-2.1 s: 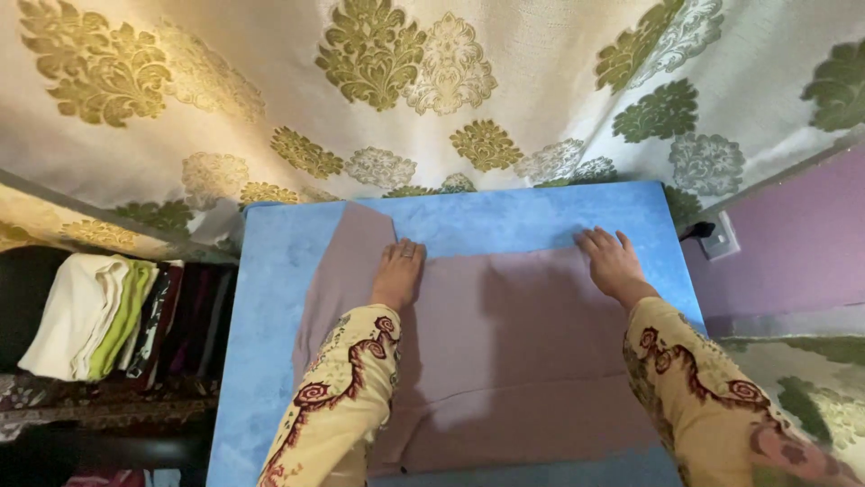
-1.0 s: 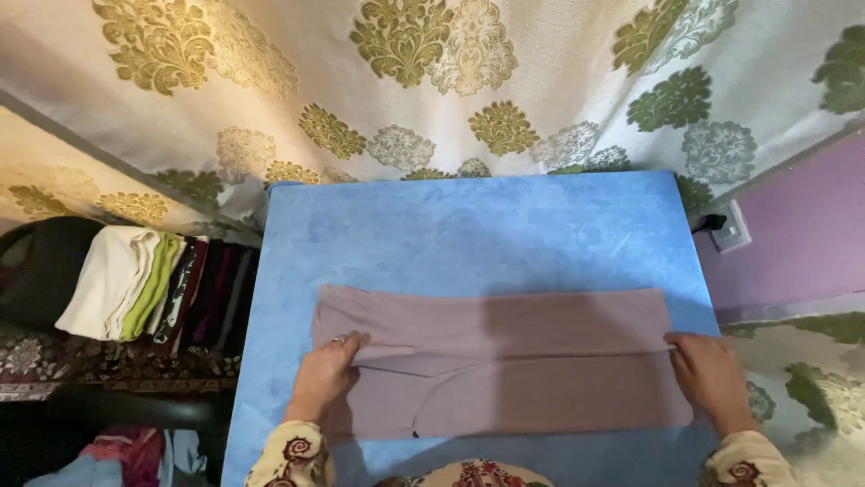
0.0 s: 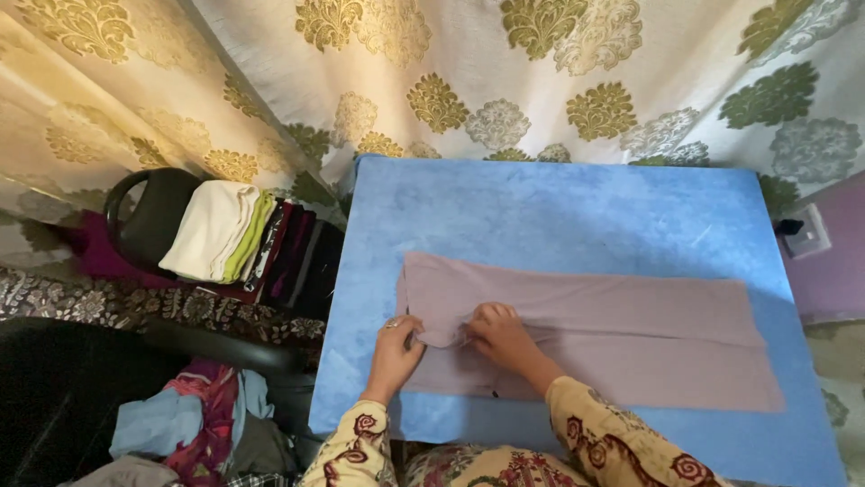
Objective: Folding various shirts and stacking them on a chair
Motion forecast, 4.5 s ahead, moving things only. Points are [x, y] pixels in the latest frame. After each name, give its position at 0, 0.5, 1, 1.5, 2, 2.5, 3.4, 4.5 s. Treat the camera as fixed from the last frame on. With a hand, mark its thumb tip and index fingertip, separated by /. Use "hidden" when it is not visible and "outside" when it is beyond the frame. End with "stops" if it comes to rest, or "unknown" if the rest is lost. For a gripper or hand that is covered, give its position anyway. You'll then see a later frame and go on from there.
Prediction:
mauve university T-shirt: [581, 335] [579, 334] [567, 320] [574, 325] [568, 323] [577, 330] [570, 332] [515, 328]
left hand: [419, 340]/[422, 331] [418, 286]/[417, 278] [414, 273]/[409, 264] [413, 258]/[412, 258] [401, 325]/[394, 311] [403, 360]/[392, 359] [372, 395]/[357, 394] [405, 384]/[375, 373]
right hand: [474, 342]/[475, 334] [481, 278]/[484, 275] [494, 297]/[498, 271] [476, 290]/[479, 263] [607, 319]/[606, 301] [760, 383]/[792, 395] [746, 324]/[754, 329] [603, 352]/[613, 337]

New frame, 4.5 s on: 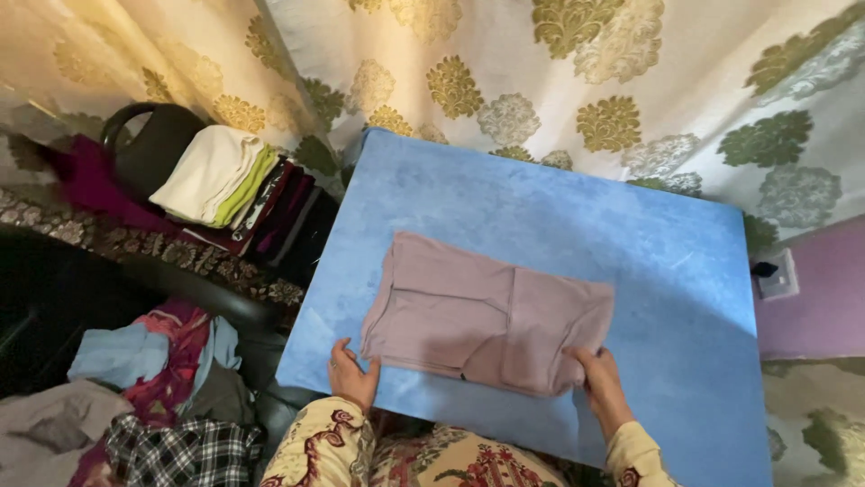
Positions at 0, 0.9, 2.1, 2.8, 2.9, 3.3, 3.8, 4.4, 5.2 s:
mauve university T-shirt: [487, 317] [426, 308] [468, 221] [466, 299] stops
left hand: [372, 355]/[344, 340] [378, 353]/[348, 358] [392, 269]/[393, 264] [420, 355]/[405, 353] [421, 355]/[411, 354] [423, 360]/[410, 353] [441, 361]/[431, 356] [408, 362]/[402, 346] [436, 363]/[446, 352]
right hand: [564, 350]/[576, 339] [435, 276]/[434, 257] [509, 229]/[517, 212] [532, 341]/[542, 326] [527, 340]/[536, 327] [537, 336]/[544, 330] [536, 342]/[536, 340] [534, 347]/[540, 336] [527, 356]/[518, 347]

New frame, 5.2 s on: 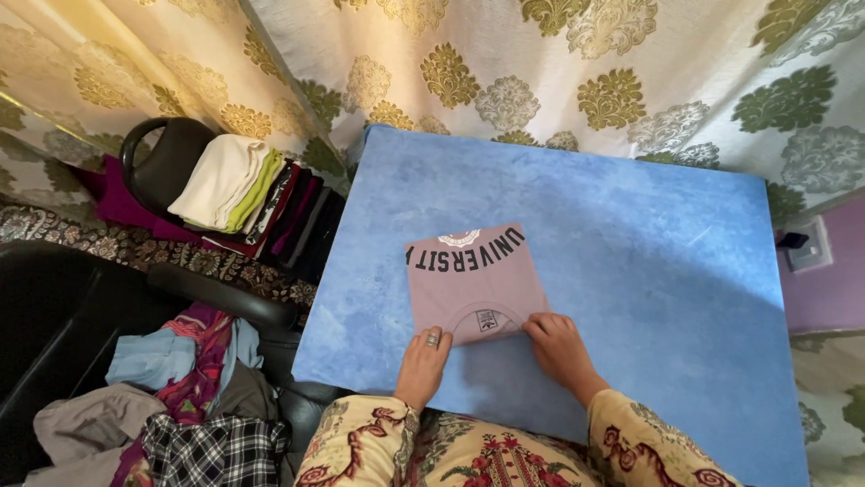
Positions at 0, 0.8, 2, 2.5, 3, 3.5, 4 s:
mauve university T-shirt: [474, 283] [470, 279] [475, 285] [474, 284] [472, 285] [318, 241] [242, 247]
left hand: [441, 349]/[451, 338] [465, 309]/[458, 278] [434, 339]/[430, 347] [436, 321]/[437, 334] [406, 292]/[406, 312] [243, 246]/[248, 270] [156, 247]/[167, 266]
right hand: [534, 339]/[525, 330] [482, 292]/[479, 267] [550, 322]/[542, 323] [536, 307]/[534, 316] [545, 284]/[540, 293] [393, 211]/[392, 225] [298, 196]/[299, 211]

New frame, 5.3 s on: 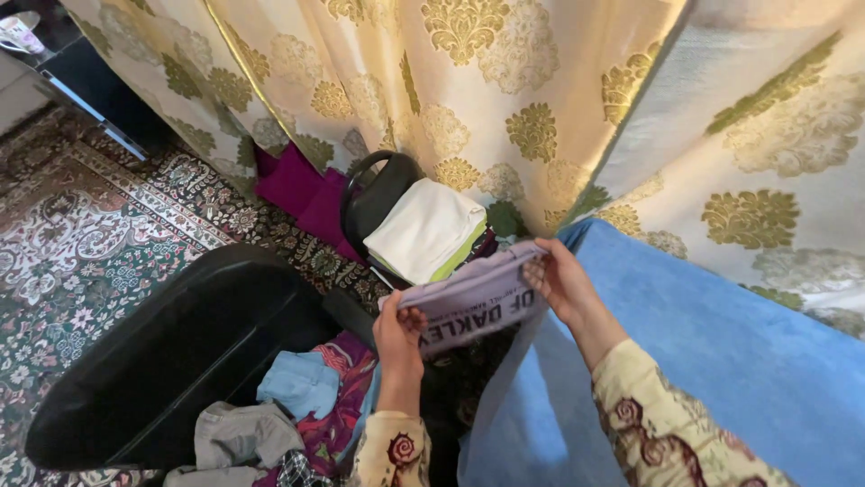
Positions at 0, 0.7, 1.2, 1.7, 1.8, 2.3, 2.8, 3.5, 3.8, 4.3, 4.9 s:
mauve university T-shirt: [470, 298] [425, 226] stops
black and white plaid shirt: [300, 472] [300, 472] [300, 472] outside outside outside outside [611, 392] [781, 414] [786, 462] outside
left hand: [396, 292]/[403, 313] [419, 292]/[429, 302] [354, 389]/[354, 386] [308, 452]/[276, 464] [316, 465]/[273, 482] outside outside outside outside outside/[654, 478] [696, 460]/[691, 454]
right hand: [536, 242]/[532, 252] [498, 223]/[495, 230] [532, 308]/[529, 306] [529, 341]/[526, 340] [531, 342]/[527, 340] [517, 364]/[513, 362] [474, 482]/[471, 431] [617, 427]/[645, 387] [852, 467]/outside outside outside

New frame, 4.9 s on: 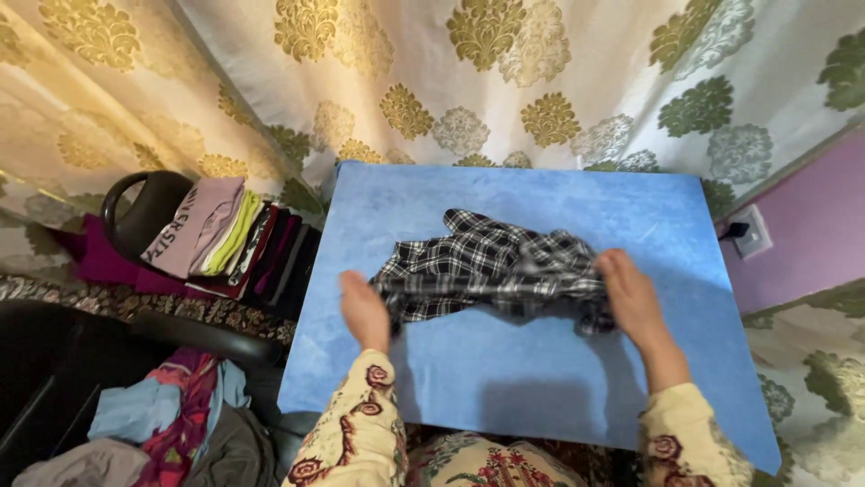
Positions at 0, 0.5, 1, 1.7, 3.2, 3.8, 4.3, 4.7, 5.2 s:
black and white plaid shirt: [489, 273] [461, 284] [437, 302] [517, 305] [616, 316] [473, 246] [443, 266] [439, 266] [438, 273]
left hand: [367, 281]/[368, 280] [476, 331]/[482, 303] [389, 274]/[411, 278] [377, 194]/[362, 189] [574, 278]/[571, 268] [387, 241]/[360, 239] [431, 320]/[404, 323] [441, 344]/[436, 320] [381, 331]/[383, 321]
right hand: [604, 255]/[598, 260] [485, 322]/[486, 290] [491, 322]/[487, 310] [672, 282]/[695, 272] [730, 315]/[747, 284] [537, 125]/[554, 84] [539, 318]/[544, 308] [482, 297]/[480, 309] [573, 260]/[582, 252]

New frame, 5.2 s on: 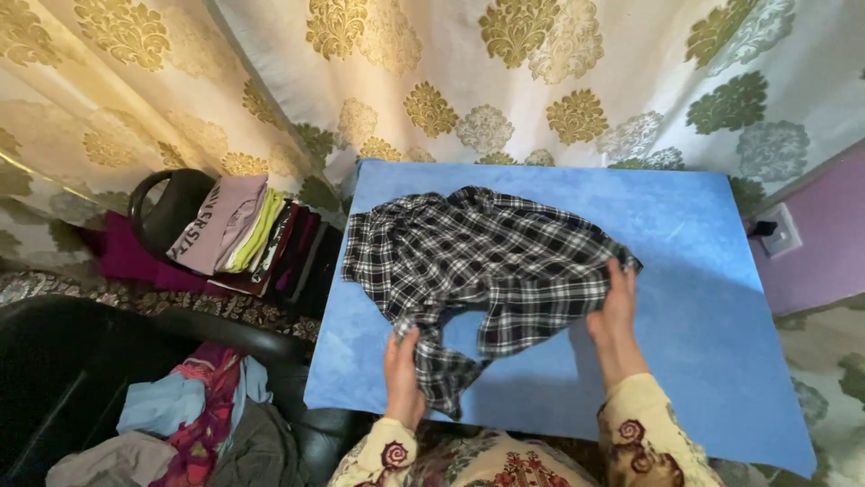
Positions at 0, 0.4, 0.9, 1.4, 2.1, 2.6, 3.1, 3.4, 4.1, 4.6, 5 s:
black and white plaid shirt: [476, 273] [507, 281] [502, 286] [509, 286] [518, 273] [519, 269] [524, 278] [494, 273] [494, 273] [504, 279] [512, 277]
left hand: [417, 332]/[417, 322] [341, 311]/[338, 318] [407, 336]/[386, 318] [474, 319]/[472, 319] [458, 262]/[463, 263] [431, 258]/[435, 256] [509, 297]/[504, 247] [565, 263]/[566, 254] [546, 272]/[552, 273] [530, 286]/[515, 272] [446, 322]/[437, 294]
right hand: [609, 261]/[616, 252] [688, 278]/[699, 276] [537, 370]/[544, 344] [613, 337]/[632, 310] [650, 318]/[655, 304] [614, 283]/[620, 289] [618, 221]/[615, 210] [619, 246]/[618, 227] [591, 304]/[593, 287] [626, 294]/[625, 282] [722, 282]/[721, 273]

